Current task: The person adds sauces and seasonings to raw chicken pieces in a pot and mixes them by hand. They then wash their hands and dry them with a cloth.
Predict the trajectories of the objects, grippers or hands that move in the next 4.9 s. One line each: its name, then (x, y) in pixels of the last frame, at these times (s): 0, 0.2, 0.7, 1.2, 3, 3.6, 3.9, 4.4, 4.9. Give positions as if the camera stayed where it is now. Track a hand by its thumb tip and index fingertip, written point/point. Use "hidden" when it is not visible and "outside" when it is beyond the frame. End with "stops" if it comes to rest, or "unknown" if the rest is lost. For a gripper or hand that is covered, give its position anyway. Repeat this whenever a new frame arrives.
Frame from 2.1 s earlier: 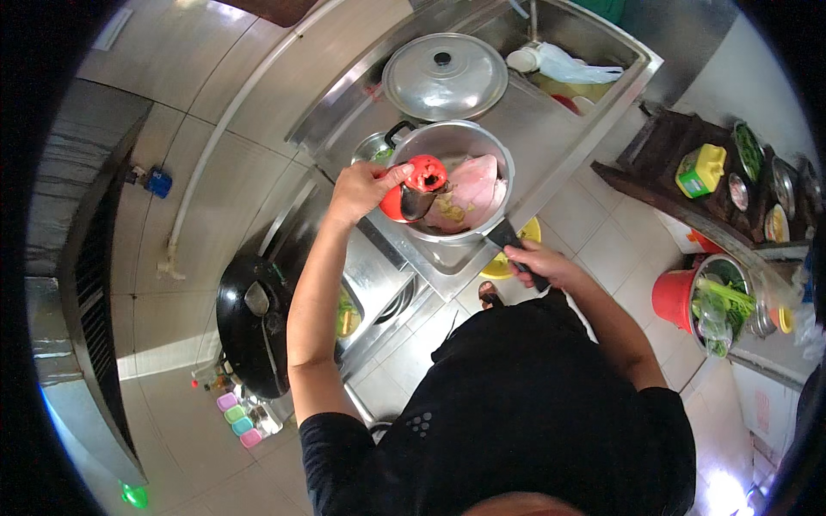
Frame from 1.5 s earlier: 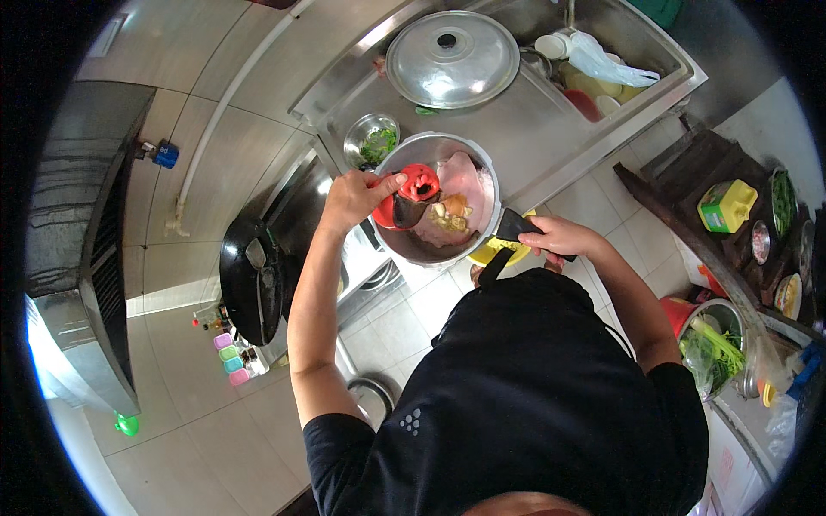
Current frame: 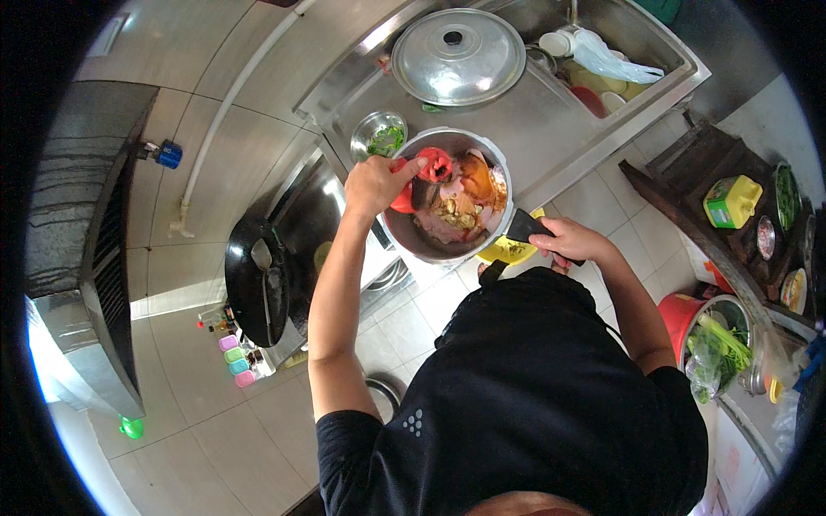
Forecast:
red-topped sauce jug: (419, 181) (418, 195) (434, 207) (418, 204) (415, 206) (377, 245) (362, 248) (389, 186) (386, 186)
metal pressure cooker pot: (447, 196) (446, 195) (448, 195) (451, 195) (449, 194) (447, 196) (464, 186) (503, 153) (500, 155)
raw chicken: (462, 200) (462, 200) (462, 200) (462, 200) (462, 200) (462, 200) (462, 200) (462, 200) (513, 165)
left hand: (428, 161)/(399, 181) (417, 176)/(391, 196) (438, 203)/(409, 207) (426, 198)/(390, 209) (367, 205)/(380, 232) (339, 245)/(357, 262) (326, 255)/(342, 272) (389, 210)/(372, 208) (525, 180)/(533, 138)
right hand: (530, 238)/(545, 246) (529, 238)/(543, 246) (532, 238)/(546, 245) (533, 236)/(546, 244) (536, 238)/(542, 245) (535, 241)/(542, 248) (547, 246)/(554, 251) (573, 231)/(576, 234) (578, 218)/(580, 216)

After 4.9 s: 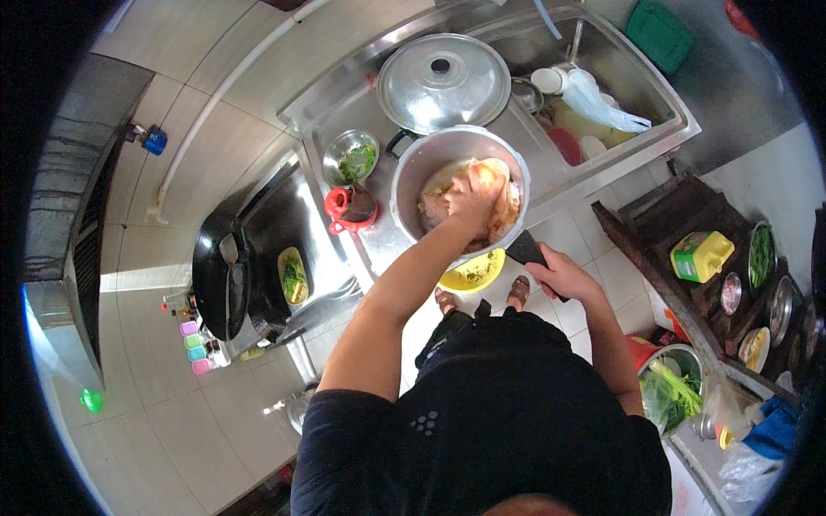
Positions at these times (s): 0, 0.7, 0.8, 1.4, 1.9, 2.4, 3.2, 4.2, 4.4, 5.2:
raw chicken: (475, 203) (464, 195) (466, 194) (463, 197) (451, 190) (463, 189) (462, 201) (466, 195) (467, 191) (458, 178)
left hand: (485, 218)/(499, 177) (444, 179)/(439, 180) (441, 190)/(436, 175) (474, 201)/(472, 173) (452, 175)/(442, 160) (487, 191)/(469, 169) (472, 176)/(453, 170) (456, 189)/(439, 171) (486, 204)/(466, 166) (473, 184)/(470, 176)
right hand: (527, 265)/(531, 262) (539, 239)/(547, 236) (541, 231)/(548, 227) (551, 203)/(550, 195) (548, 202)/(547, 191) (553, 208)/(547, 197) (550, 202)/(549, 194) (552, 199)/(548, 191) (551, 201)/(547, 190) (552, 192)/(549, 186)

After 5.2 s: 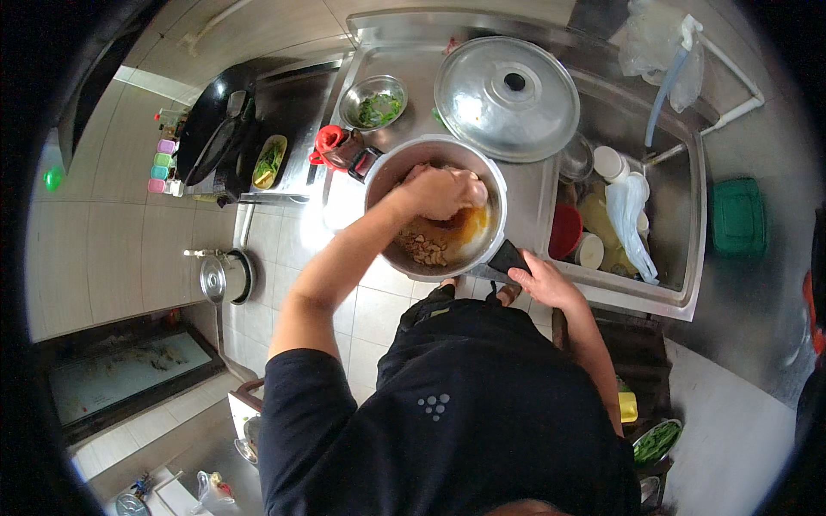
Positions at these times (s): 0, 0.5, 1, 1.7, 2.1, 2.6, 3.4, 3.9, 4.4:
raw chicken: (443, 193) (434, 210) (437, 206) (436, 216) (429, 205) (425, 212) (441, 222) (451, 228) (447, 219)
left hand: (457, 204)/(461, 195) (443, 227)/(449, 215) (468, 225)/(465, 218) (454, 243)/(457, 216) (447, 231)/(457, 214) (456, 219)/(449, 212) (438, 189)/(442, 184) (439, 239)/(447, 221) (432, 226)/(433, 201)

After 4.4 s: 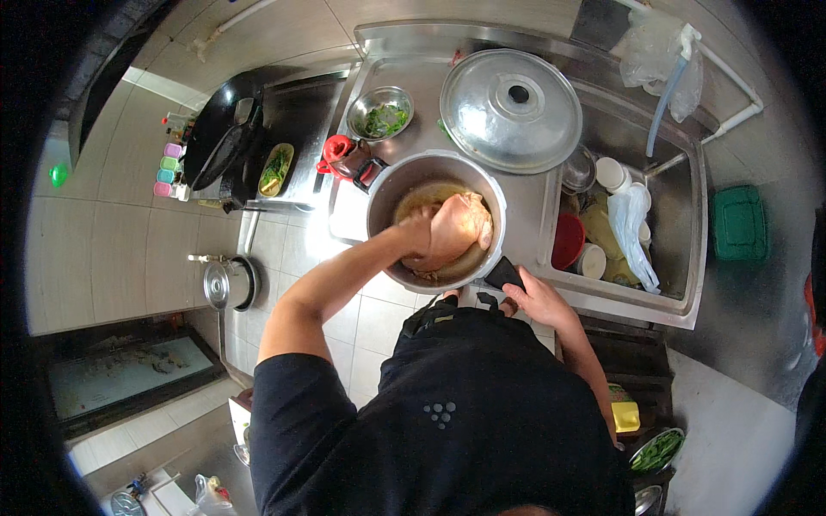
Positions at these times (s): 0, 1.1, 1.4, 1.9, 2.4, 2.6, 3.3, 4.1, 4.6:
raw chicken: (452, 230) (443, 228) (441, 223) (440, 214) (438, 220) (440, 220) (434, 204) (438, 224) (441, 237)
left hand: (436, 236)/(438, 212) (434, 211)/(429, 195) (463, 257)/(473, 219) (460, 206)/(463, 194) (465, 248)/(467, 230) (461, 247)/(465, 226) (450, 201)/(449, 183) (478, 225)/(478, 212) (448, 213)/(446, 187)

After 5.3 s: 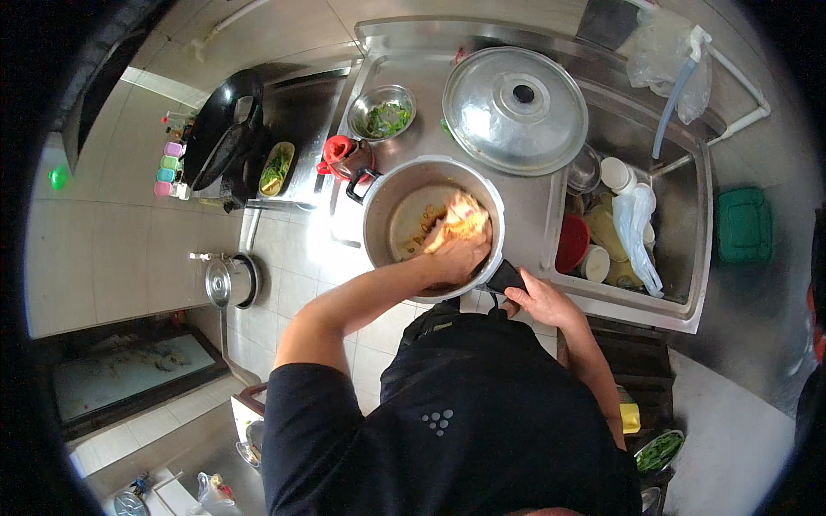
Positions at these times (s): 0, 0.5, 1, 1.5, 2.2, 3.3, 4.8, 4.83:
raw chicken: (457, 230) (438, 248) (440, 249) (446, 232) (450, 227) (446, 233) stops
left hand: (478, 264)/(481, 249) (436, 242)/(428, 208) (430, 256)/(455, 247) (446, 213)/(447, 201) (442, 257)/(468, 223) (442, 243)/(459, 220) (427, 235)/(445, 219) (424, 234)/(440, 220)
right hand: (506, 288)/(516, 276) (507, 283)/(519, 275) (506, 281)/(517, 280) (510, 275)/(521, 273) (509, 275)/(521, 272) (509, 278)/(520, 268) (523, 255)/(533, 243) (523, 253)/(534, 241)

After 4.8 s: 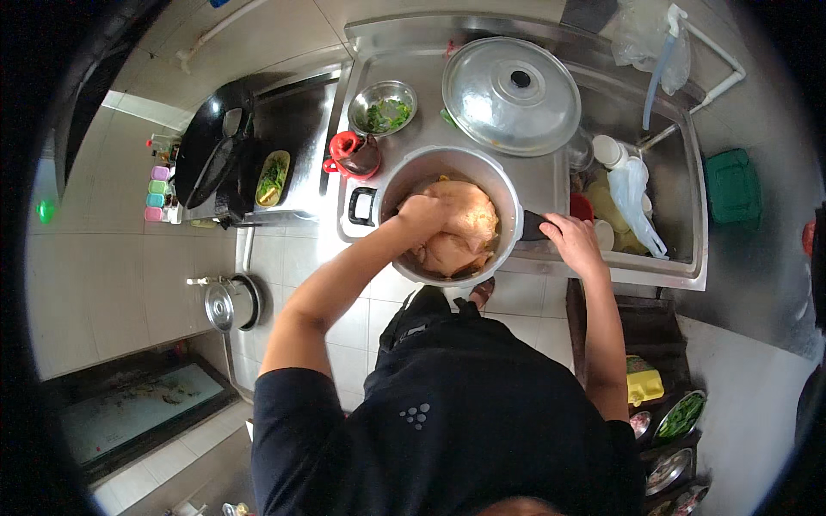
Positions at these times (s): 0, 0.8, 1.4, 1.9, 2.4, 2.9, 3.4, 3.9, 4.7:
red-topped sauce jug: (354, 155) (354, 155) (354, 155) (348, 152) (331, 190) (348, 306) (422, 322) (464, 282) (464, 224)
raw chicken: (456, 227) (453, 227) (434, 224) stops
left hand: (436, 224)/(450, 209) (463, 196)/(476, 196) (441, 180)/(464, 181) (424, 177)/(440, 179) (427, 166)/(441, 165) (448, 181)/(455, 183) (407, 218)/(414, 213) (418, 207)/(427, 210) (411, 166)/(429, 162)
right hand: (541, 227)/(548, 216) (372, 300)/(374, 279) (329, 175)/(338, 167) (329, 162)/(329, 160) (336, 190)/(333, 206) (360, 302)/(360, 319) (419, 323)/(431, 337) (454, 301)/(475, 333) (453, 229)/(499, 255)

